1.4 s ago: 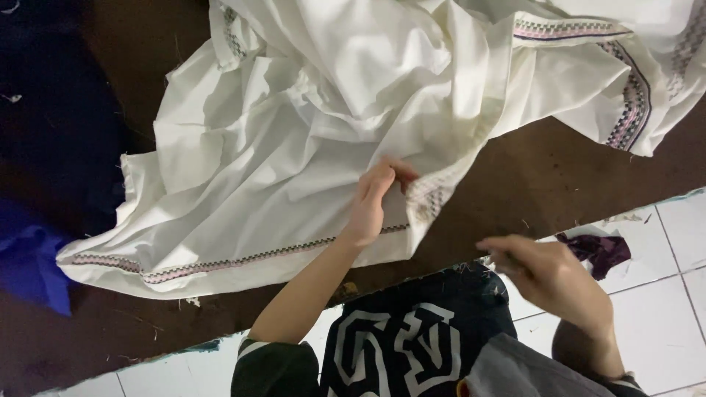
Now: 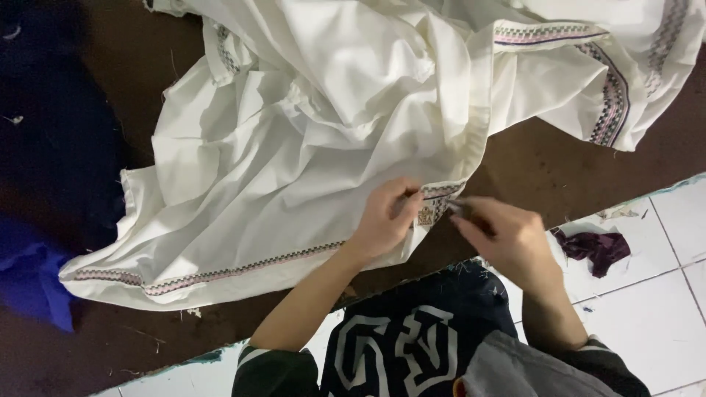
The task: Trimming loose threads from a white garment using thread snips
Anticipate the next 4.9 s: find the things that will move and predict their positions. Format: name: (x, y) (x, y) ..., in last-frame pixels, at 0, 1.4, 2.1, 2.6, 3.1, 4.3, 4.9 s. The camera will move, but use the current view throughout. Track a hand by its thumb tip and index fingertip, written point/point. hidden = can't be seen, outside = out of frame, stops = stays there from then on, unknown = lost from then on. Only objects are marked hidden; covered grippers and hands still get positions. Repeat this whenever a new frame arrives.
white garment with embroidered trim: (331, 143) (352, 129) (354, 128) (356, 133) (373, 140) (367, 160) (319, 166)
thread snips: (463, 211) (580, 221) (615, 136) (656, 110) outside outside (510, 70)
left hand: (422, 196)/(425, 208) (370, 282)/(358, 255) (191, 248)/(196, 244) (203, 224)/(199, 233) (189, 248)/(186, 242) unknown
right hand: (454, 221)/(456, 202) (569, 201)/(554, 184) (598, 139)/(603, 125) (622, 119)/(643, 96) (705, 113)/outside outside (509, 72)/(499, 72)

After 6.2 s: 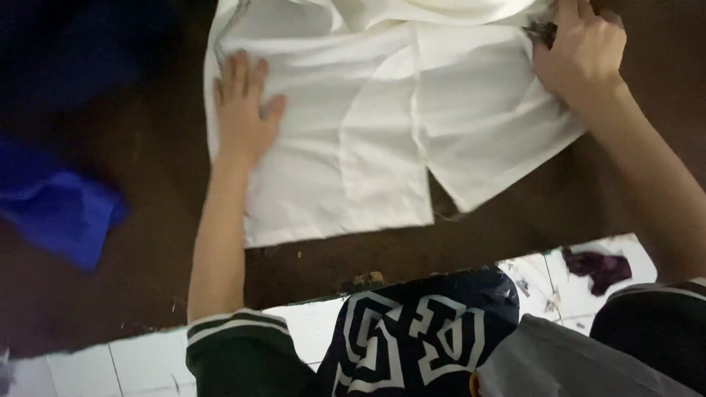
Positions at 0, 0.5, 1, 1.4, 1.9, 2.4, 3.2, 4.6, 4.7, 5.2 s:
white garment with embroidered trim: (381, 94) (396, 112) (402, 99) (405, 98) (407, 101) (406, 102) (407, 105) (412, 111) stops
thread snips: (542, 33) (511, 226) (462, 152) (451, 176) (449, 168) (458, 155) (453, 182) (539, 231) (523, 230) (509, 224)
left hand: (284, 99)/(265, 63) (346, 212)/(327, 175) (418, 175)/(411, 172) (411, 174)/(413, 170) (410, 175)/(408, 175) (412, 189)/(405, 189) (411, 190)/(408, 192) (461, 212)/(458, 214) (462, 210)/(460, 212) (469, 216)/(473, 215)
right hand: (534, 36)/outside (503, 217)/(496, 191) (454, 168)/(459, 138) (450, 191)/(457, 170) (446, 180)/(452, 169) (451, 171)/(462, 155) (453, 196)/(460, 182) (525, 246)/(543, 211) (517, 247)/(534, 214) (507, 239)/(512, 215)

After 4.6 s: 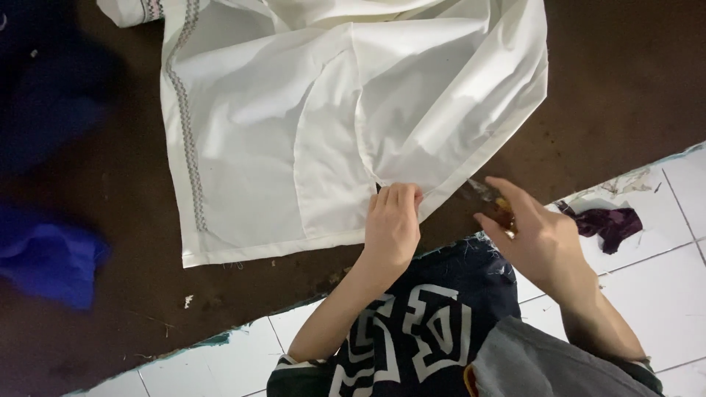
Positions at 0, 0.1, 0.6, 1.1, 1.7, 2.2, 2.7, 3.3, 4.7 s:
thread snips: (493, 201) (478, 203) (464, 199) (484, 174) (551, 160) (518, 155) (511, 146) (455, 222) (445, 223)
left hand: (418, 195)/(415, 198) (417, 194)/(415, 196) (423, 198)/(427, 197) (414, 176)/(419, 178) (436, 147)/(444, 147) (490, 127)/(483, 130) (472, 154)/(468, 158) (411, 225)/(406, 227) (407, 216)/(402, 219)
right hand: (483, 219)/(493, 180) (475, 221)/(485, 185) (465, 215)/(465, 190) (481, 196)/(489, 163) (533, 169)/(558, 140) (512, 170)/(523, 147) (512, 163)/(518, 139) (455, 240)/(452, 208) (455, 240)/(450, 218)

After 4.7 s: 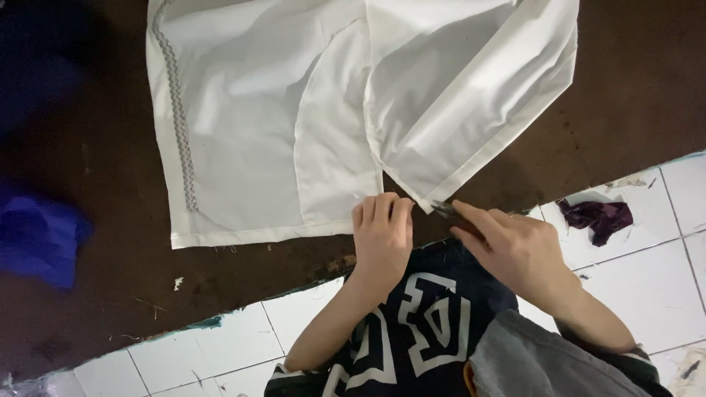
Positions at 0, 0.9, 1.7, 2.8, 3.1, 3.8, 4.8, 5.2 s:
white garment with embroidered trim: (353, 94) (350, 93) (350, 98) (348, 102) (344, 107) stops
thread snips: (453, 215) (447, 193) (447, 216) (392, 224) (412, 206) (392, 227) (393, 226) (383, 228)
left hand: (413, 205)/(408, 208) (355, 233)/(360, 240) (379, 226)/(375, 215) (355, 212)/(354, 222) (387, 236)/(365, 215) (347, 212)/(349, 219) (357, 228)/(357, 235) (349, 242)/(352, 247)
right hand: (462, 233)/(459, 210) (448, 205)/(447, 175) (434, 215)/(425, 203) (398, 239)/(397, 220) (408, 225)/(413, 198) (396, 240)/(397, 222) (395, 239)/(399, 228) (391, 231)/(373, 201)

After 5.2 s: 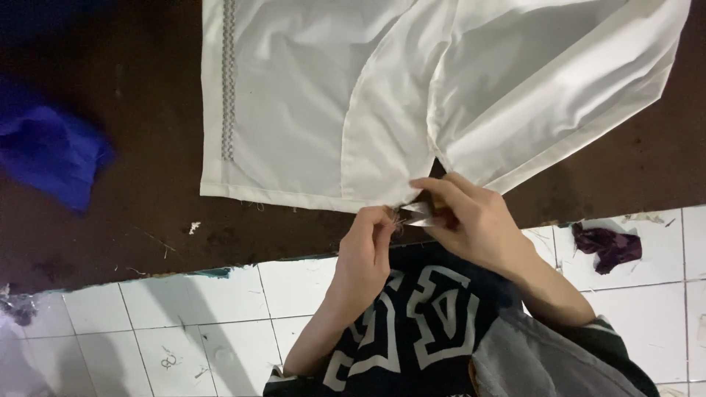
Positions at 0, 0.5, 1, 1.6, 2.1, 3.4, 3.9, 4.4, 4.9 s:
thread snips: (424, 215) (441, 193) (423, 192) (423, 200) (410, 198) (403, 203) (402, 203) (400, 204) (439, 202)
left hand: (390, 223)/(392, 228) (383, 197)/(386, 198) (377, 195)/(383, 199) (362, 193)/(367, 197) (349, 198)/(354, 206) (375, 202)/(373, 200) (374, 201)/(370, 202) (336, 218)/(338, 220) (260, 272)/(226, 260)
right hand: (430, 220)/(420, 185) (438, 205)/(448, 185) (425, 207)/(435, 196) (424, 214)/(437, 201) (410, 209)/(419, 197) (412, 218)/(420, 210) (412, 221)/(420, 210) (410, 221)/(419, 214) (437, 223)/(444, 198)

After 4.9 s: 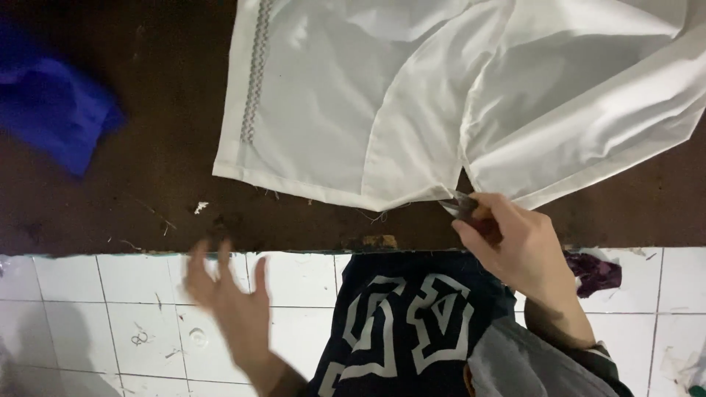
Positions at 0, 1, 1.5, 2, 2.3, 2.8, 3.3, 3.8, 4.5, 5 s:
white garment with embroidered trim: (452, 79) (461, 85) (445, 105) (443, 109) (442, 108) (441, 111) (437, 111) (440, 105) (423, 115) (469, 97)
thread snips: (464, 208) (467, 224) (463, 237) (418, 255) (414, 250) (416, 248) (413, 255) (430, 214) (499, 207) (558, 157)
left hand: (270, 259)/(236, 242) (404, 216)/(411, 226) (362, 287)/(369, 292) (392, 250)/(384, 236) (386, 247)/(384, 245) (395, 249)/(389, 253) (382, 247)/(365, 242) (360, 262)/(359, 265) (245, 255)/(220, 240) (306, 181)/(302, 175)
right hand: (460, 229)/(469, 205) (466, 231)/(460, 210) (459, 250)/(453, 231) (427, 268)/(423, 242) (426, 263)/(426, 246) (427, 261)/(434, 252) (423, 252)/(421, 240) (434, 213)/(429, 207) (477, 210)/(476, 199) (543, 155)/(551, 147)

